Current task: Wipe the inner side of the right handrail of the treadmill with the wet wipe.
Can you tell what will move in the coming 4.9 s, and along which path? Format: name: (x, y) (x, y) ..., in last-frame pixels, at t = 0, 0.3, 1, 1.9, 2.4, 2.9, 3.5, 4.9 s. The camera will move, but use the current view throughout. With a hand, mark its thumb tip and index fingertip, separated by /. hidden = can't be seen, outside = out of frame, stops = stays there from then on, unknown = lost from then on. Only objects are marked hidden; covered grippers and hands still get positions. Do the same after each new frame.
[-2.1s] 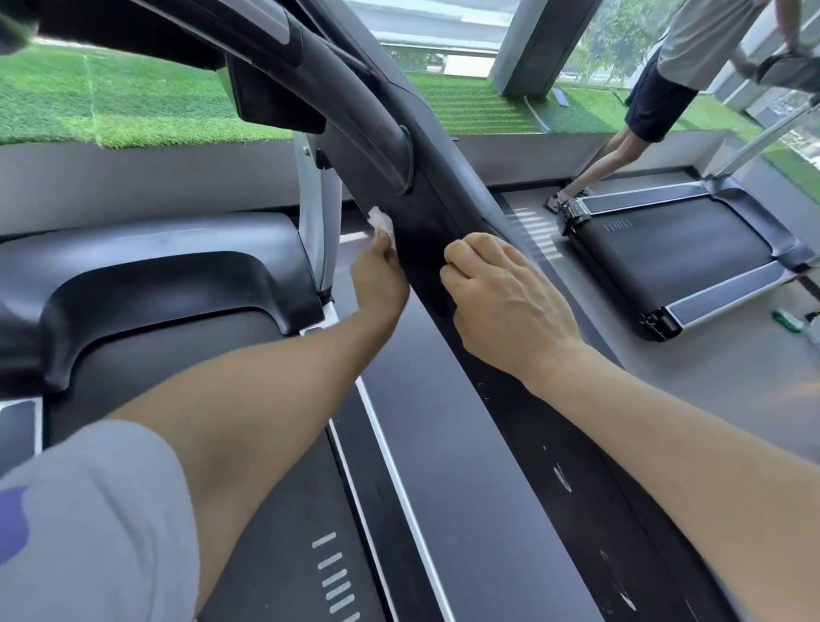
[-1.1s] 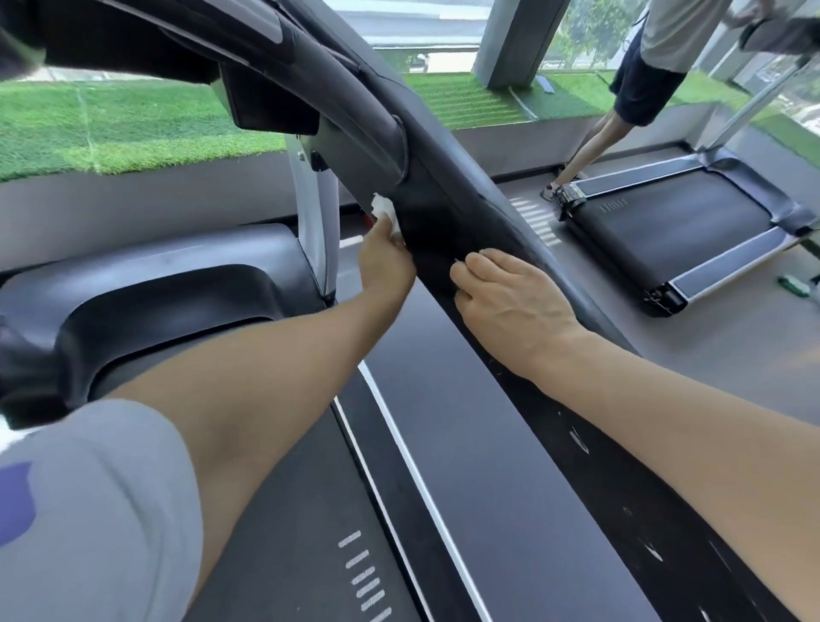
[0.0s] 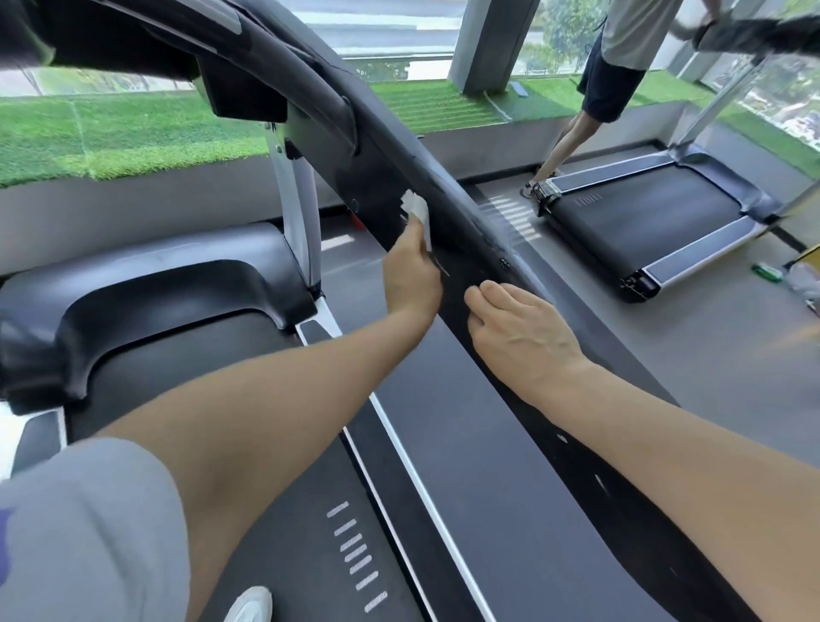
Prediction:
white wet wipe: (416, 212) (415, 223) (411, 234) (416, 260) (418, 270) (436, 280) (452, 279) (428, 275)
left hand: (409, 249)/(422, 230) (399, 261)/(417, 249) (394, 266)/(415, 259) (405, 281)/(420, 270) (404, 295)/(417, 289) (422, 314)/(432, 305) (440, 308)/(453, 272) (412, 308)/(432, 292)
right hand: (497, 322)/(489, 335) (482, 321)/(468, 313) (467, 293)/(459, 298) (461, 296)/(453, 299) (463, 292)/(456, 301) (473, 286)/(465, 303) (504, 302)/(490, 325) (508, 337)/(490, 342)

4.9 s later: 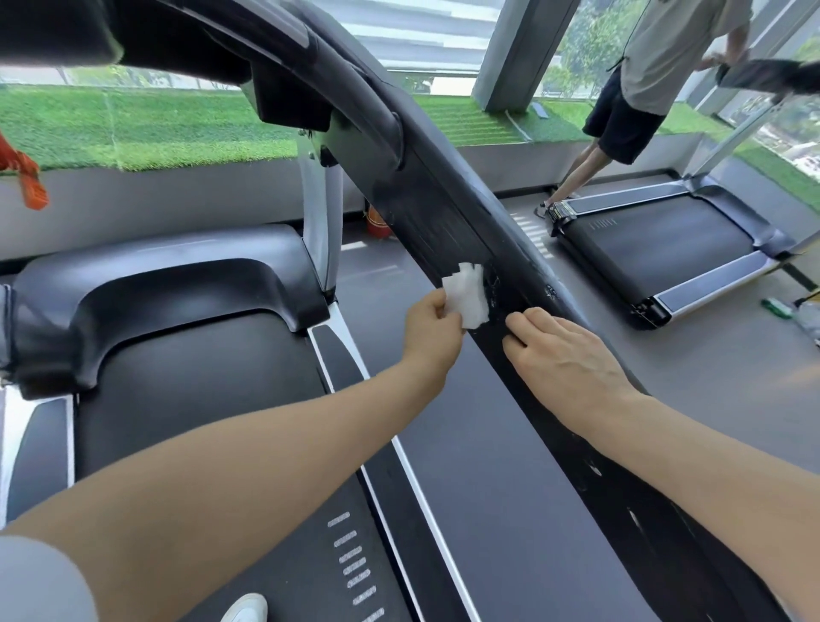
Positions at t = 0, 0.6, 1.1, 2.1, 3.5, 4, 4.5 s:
white wet wipe: (466, 295) (455, 260) (450, 259) (491, 297) (464, 292) (432, 248) (460, 230)
left hand: (448, 327)/(469, 312) (455, 260)/(438, 260) (445, 261)/(443, 251) (488, 291)/(491, 287) (454, 292)/(463, 287) (424, 246)/(427, 240) (452, 221)/(456, 218)
right hand: (547, 364)/(528, 367) (545, 377)/(528, 375) (542, 360)/(527, 369) (559, 395)/(546, 401) (549, 351)/(537, 374) (534, 337)/(520, 361) (549, 350)/(532, 371)

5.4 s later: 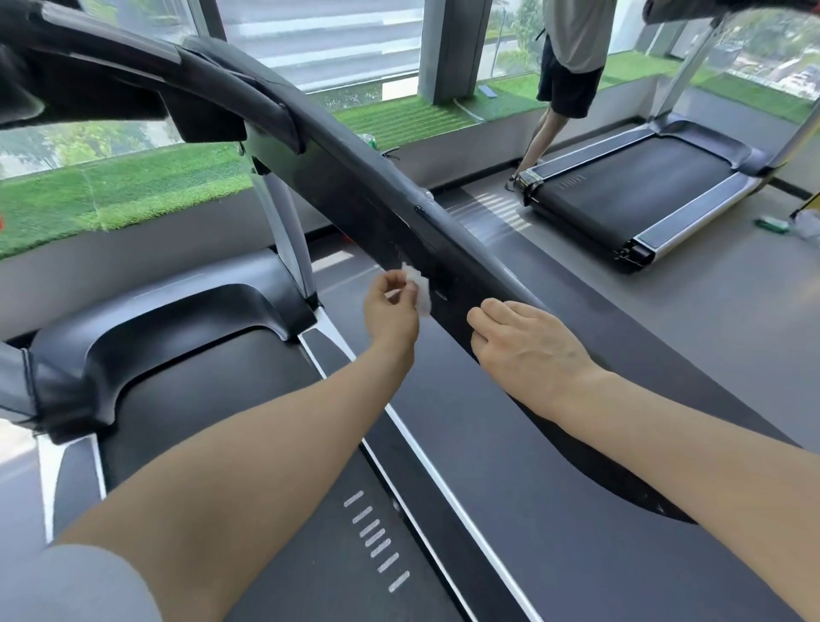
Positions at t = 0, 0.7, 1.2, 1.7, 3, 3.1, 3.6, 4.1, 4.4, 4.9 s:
white wet wipe: (418, 286) (414, 260) (430, 297) (421, 296) (415, 273) (408, 268) (385, 217) (451, 289) (472, 321) (352, 256)
left hand: (408, 283)/(410, 280) (406, 263)/(411, 251) (418, 298)/(423, 288) (411, 298)/(413, 287) (407, 268)/(407, 260) (400, 266)/(400, 259) (384, 213)/(383, 212) (448, 281)/(449, 283) (464, 318)/(464, 311) (363, 264)/(361, 259)
right hand: (514, 343)/(504, 362) (492, 327)/(483, 347) (490, 320)/(482, 344) (497, 333)/(483, 350) (502, 332)/(484, 345) (501, 331)/(485, 347) (502, 345)/(484, 353) (557, 407)/(532, 407) (551, 407)/(521, 392) (388, 255)/(375, 264)

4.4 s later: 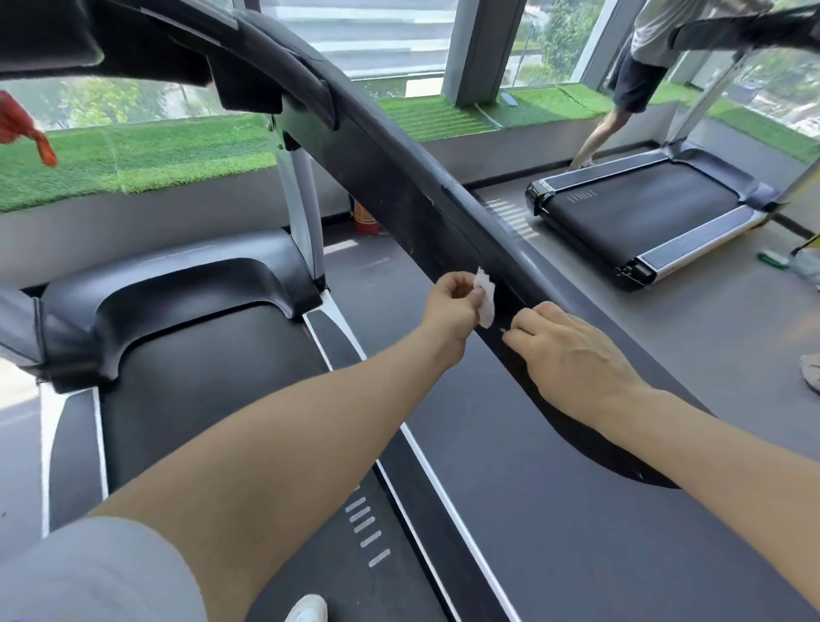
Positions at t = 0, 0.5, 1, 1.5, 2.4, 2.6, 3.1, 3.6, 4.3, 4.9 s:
white wet wipe: (484, 296) (379, 227) (381, 193) (451, 272) (480, 292) (507, 323) (466, 271) (526, 367) (518, 396) (476, 286)
left hand: (476, 294)/(479, 286) (388, 236)/(387, 230) (371, 266)/(375, 259) (419, 309)/(421, 297) (458, 346)/(461, 328) (473, 368)/(474, 346) (453, 365)/(455, 347) (488, 396)/(489, 378) (515, 394)/(522, 388) (485, 285)/(480, 273)
right hand: (550, 380)/(524, 362) (412, 229)/(399, 236) (389, 212)/(384, 217) (470, 287)/(457, 291) (489, 314)/(474, 305) (515, 350)/(504, 342) (471, 306)/(459, 300) (547, 399)/(531, 395) (538, 393)/(531, 391) (596, 431)/(572, 434)

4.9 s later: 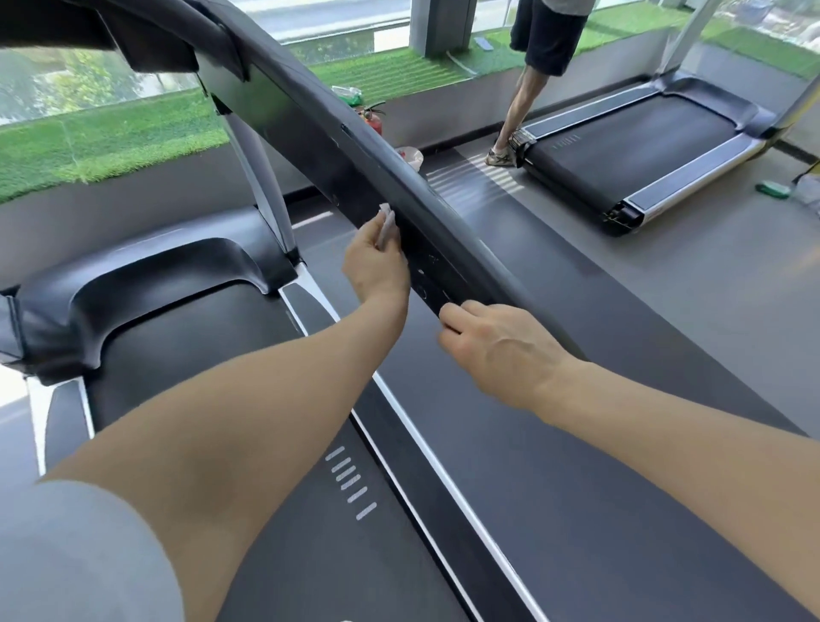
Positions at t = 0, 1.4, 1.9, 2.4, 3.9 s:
white wet wipe: (386, 226) (470, 307) (395, 250) (454, 317) (352, 262)
left hand: (392, 223)/(391, 212) (483, 326)/(484, 302) (392, 262)/(393, 242) (445, 315)/(456, 300) (346, 292)/(357, 282)
right hand: (503, 358)/(477, 363) (563, 427)/(541, 422) (514, 388)/(496, 342) (528, 395)/(518, 347) (378, 251)/(373, 258)

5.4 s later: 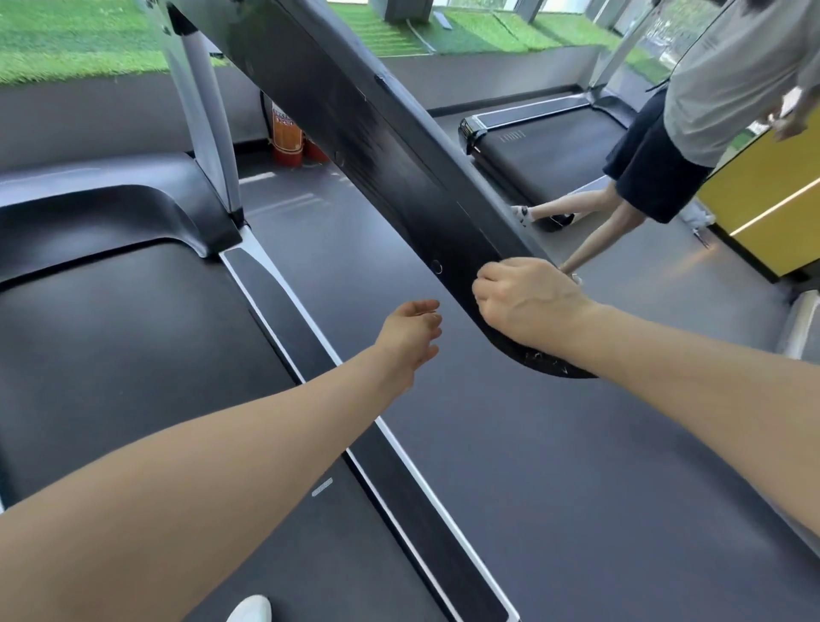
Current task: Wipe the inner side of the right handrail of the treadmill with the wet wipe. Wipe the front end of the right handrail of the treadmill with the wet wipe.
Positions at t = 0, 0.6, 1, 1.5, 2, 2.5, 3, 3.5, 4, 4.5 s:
white wet wipe: hidden hidden hidden hidden (562, 418) (551, 378) (673, 382) (755, 114) outside outside
left hand: (436, 316)/(438, 305) (441, 321)/(443, 306) (460, 344)/(464, 329) (488, 383)/(493, 366) (500, 391)/(504, 374) (498, 376)/(501, 359) (578, 362)/(589, 344) (707, 55)/(718, 68) outside outside
right hand: (510, 289)/(510, 313) (486, 300)/(482, 319) (568, 380)/(562, 399) (607, 423)/(586, 439) (592, 433)/(566, 428) (539, 379)/(548, 371) (640, 384)/(671, 373) (743, 136)/outside outside outside

